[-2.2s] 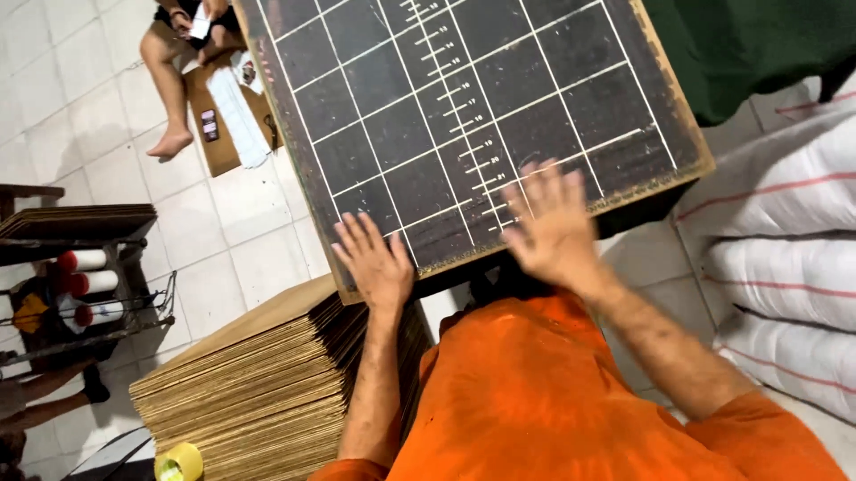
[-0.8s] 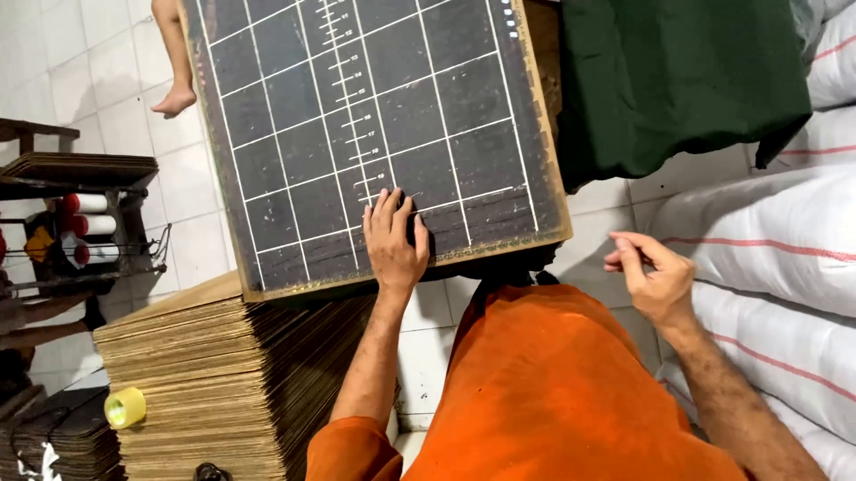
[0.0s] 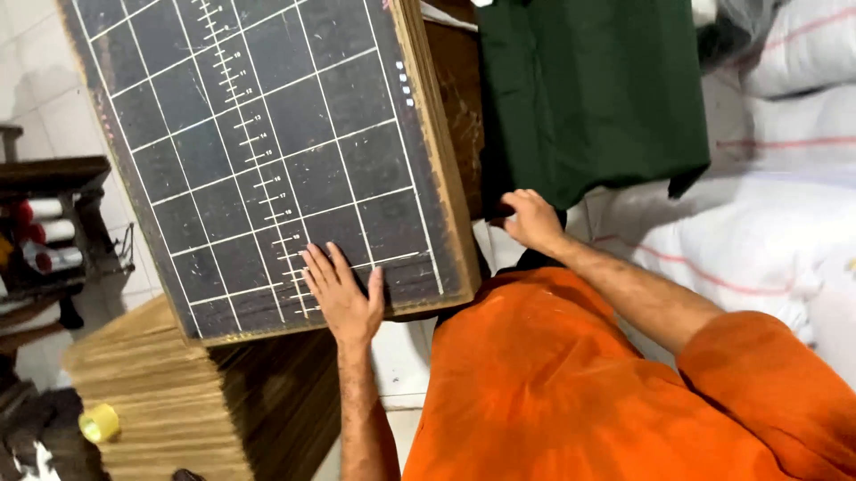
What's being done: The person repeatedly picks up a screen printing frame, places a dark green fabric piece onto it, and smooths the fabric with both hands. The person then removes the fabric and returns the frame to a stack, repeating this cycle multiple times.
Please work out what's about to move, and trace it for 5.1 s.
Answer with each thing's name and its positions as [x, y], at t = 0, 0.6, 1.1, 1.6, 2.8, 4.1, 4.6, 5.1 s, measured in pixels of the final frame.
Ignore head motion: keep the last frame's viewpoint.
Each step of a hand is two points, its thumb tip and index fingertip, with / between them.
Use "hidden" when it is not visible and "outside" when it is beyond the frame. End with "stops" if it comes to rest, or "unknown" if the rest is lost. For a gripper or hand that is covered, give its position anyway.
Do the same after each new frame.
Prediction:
dark green fabric panel: [595, 80] [590, 62] [592, 79] [586, 81] [638, 46] [729, 269] outside outside
left hand: [378, 268]/[331, 243] [447, 245]/[388, 231] [443, 246]/[388, 233] [437, 257]/[408, 236] [567, 200]/[580, 203] [415, 378]/[411, 371] outside outside
right hand: [506, 221]/[504, 206] [507, 201]/[510, 196] [509, 203]/[512, 198] [513, 194]/[513, 191] [678, 114]/[666, 134] unknown

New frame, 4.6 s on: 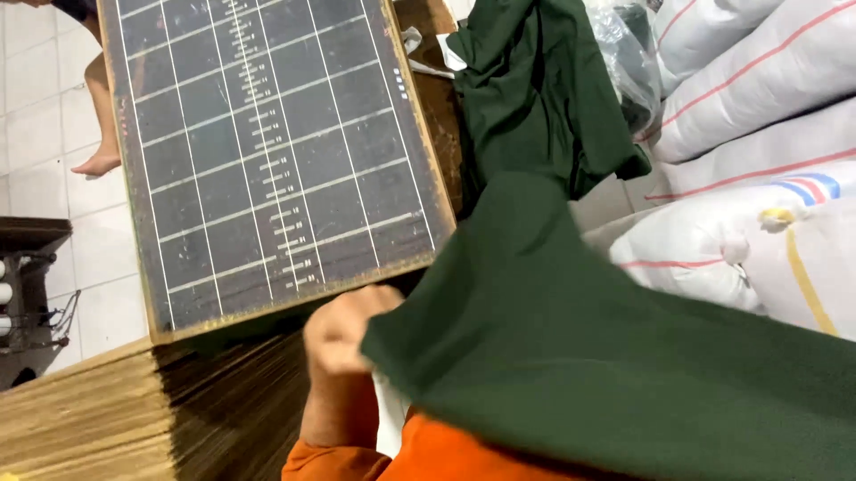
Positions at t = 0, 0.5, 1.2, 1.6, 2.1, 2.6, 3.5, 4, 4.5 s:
dark green fabric panel: [562, 341] outside [302, 324] [309, 294] [317, 321] [398, 395] [298, 418] [175, 266] outside
left hand: [383, 366]/[380, 377] outside [140, 324]/[139, 326] [164, 307]/[165, 310] [164, 353]/[155, 355] [305, 469]/[310, 480] [74, 449]/[91, 446] unknown

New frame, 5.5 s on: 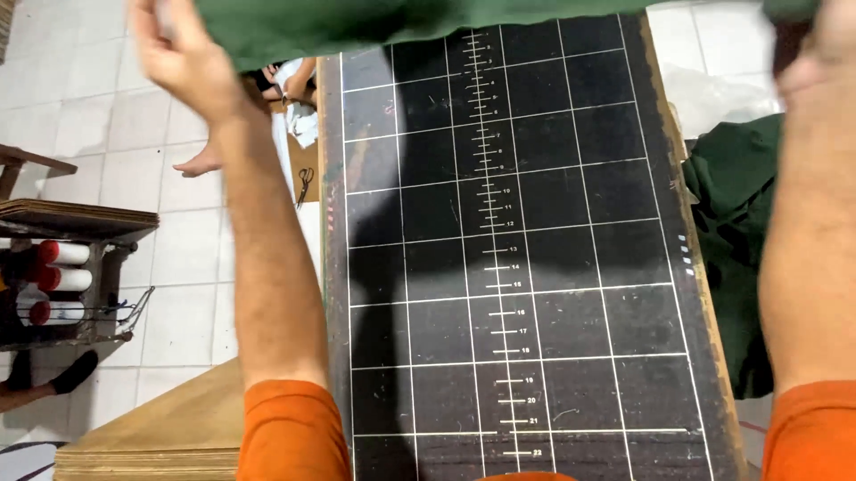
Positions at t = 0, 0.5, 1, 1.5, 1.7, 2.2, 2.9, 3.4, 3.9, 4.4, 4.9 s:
dark green fabric panel: [441, 16] [493, 121] [499, 193] [502, 228] [505, 224] [506, 259] [513, 282] [508, 288] stops
left hand: outside [331, 212]/[342, 191] [338, 345]/[340, 318] [338, 356]/[319, 329] [333, 360]/[330, 332] [335, 412]/[339, 385] [334, 463]/[338, 427] outside/[334, 448] outside/[327, 460] outside/[321, 474] outside
right hand: outside [678, 193]/[655, 155] [698, 342]/[681, 299] [692, 357]/[684, 322] [709, 367]/[688, 325] [723, 432]/[707, 392] [723, 480]/[752, 430] outside/[758, 446] outside/[723, 463] outside outside

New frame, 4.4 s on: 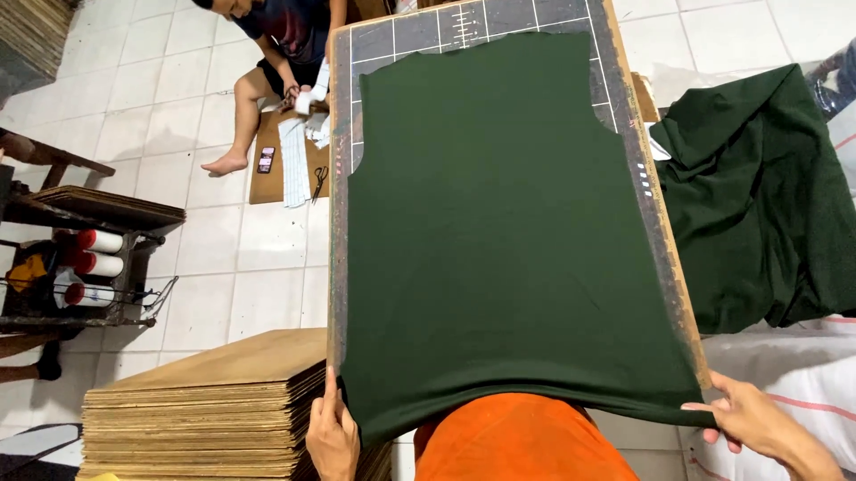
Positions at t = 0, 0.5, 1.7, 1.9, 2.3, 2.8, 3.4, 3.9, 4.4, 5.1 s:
dark green fabric panel: [498, 227] [495, 222] [499, 222] [506, 218] [491, 204] [492, 219] [492, 219] [492, 219] [496, 231] [491, 237]
left hand: [339, 400]/[327, 370] [336, 395]/[305, 384] [423, 316]/[391, 284] [495, 271]/[465, 232] [585, 165]/[575, 129] [645, 334]/[671, 295] [645, 427]/[676, 396] [392, 193]/[375, 169] [371, 98]/[351, 90] [361, 81]/[348, 96]
right hand: [724, 412]/[685, 384] [675, 408]/[683, 391] [703, 247]/[707, 244] [647, 191]/[656, 187] [622, 140]/[629, 143] [670, 317]/[718, 289] [698, 333]/[730, 304] [642, 143]/[654, 117] [582, 40]/[596, 39] [584, 32]/[593, 27]

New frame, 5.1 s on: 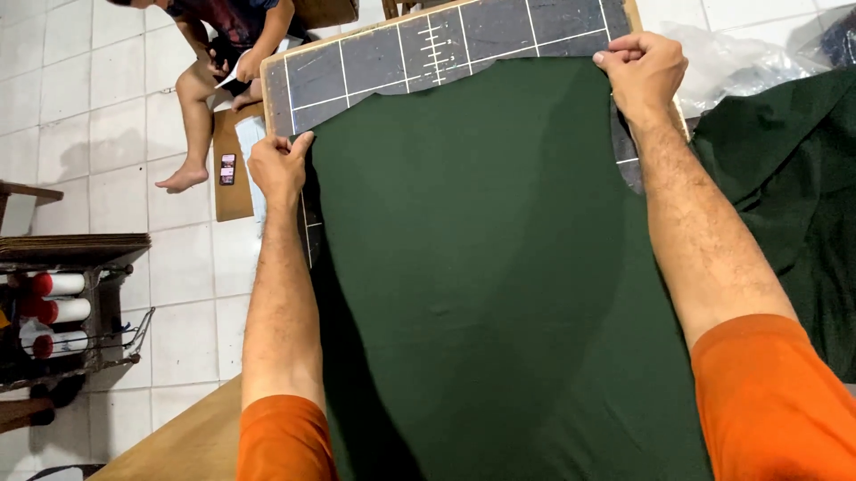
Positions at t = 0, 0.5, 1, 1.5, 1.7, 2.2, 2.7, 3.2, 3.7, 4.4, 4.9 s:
dark green fabric panel: [488, 281] [496, 272] [494, 234] stops
black gridded printing board: [187, 438] [187, 438] [187, 438] [187, 438] [187, 438] [187, 438] [187, 438] [187, 438] [187, 438] [172, 480] [216, 402]
left hand: [308, 133]/[294, 155] [302, 138]/[291, 149] [419, 233]/[380, 198] [409, 337]/[365, 305] [458, 387]/[419, 342] outside/[568, 473] outside outside outside outside outside
right hand: [596, 54]/[610, 48] [604, 49]/[622, 44] [515, 130]/[551, 76] [542, 288]/[570, 228] [557, 406]/[579, 343] outside outside outside outside outside [232, 422]/[235, 405]

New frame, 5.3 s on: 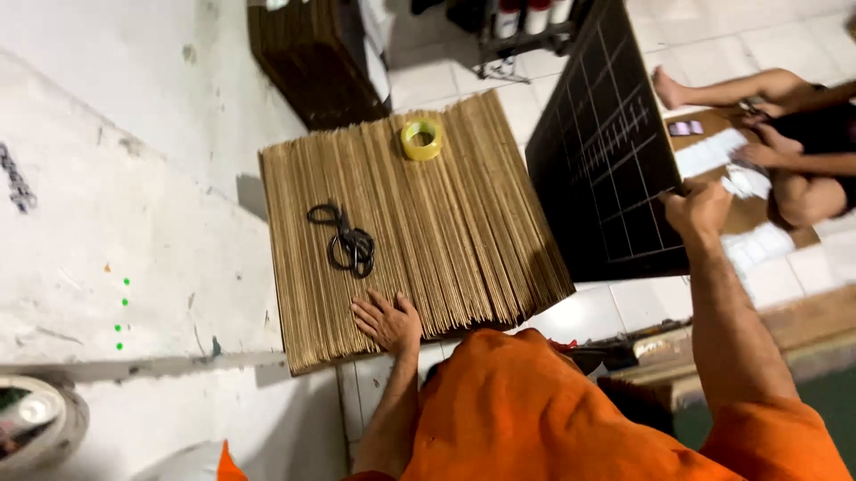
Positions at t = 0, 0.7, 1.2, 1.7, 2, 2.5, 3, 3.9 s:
black gridded printing board: [609, 154] [651, 271] outside outside outside outside outside outside
left hand: [400, 293]/[366, 290] [428, 286]/[418, 301] [557, 318]/[541, 314] [741, 392]/[719, 360] [737, 397]/[722, 363] [784, 392]/[729, 376] [783, 392]/[730, 376] outside
right hand: [660, 194]/[674, 185] outside outside outside outside outside outside outside

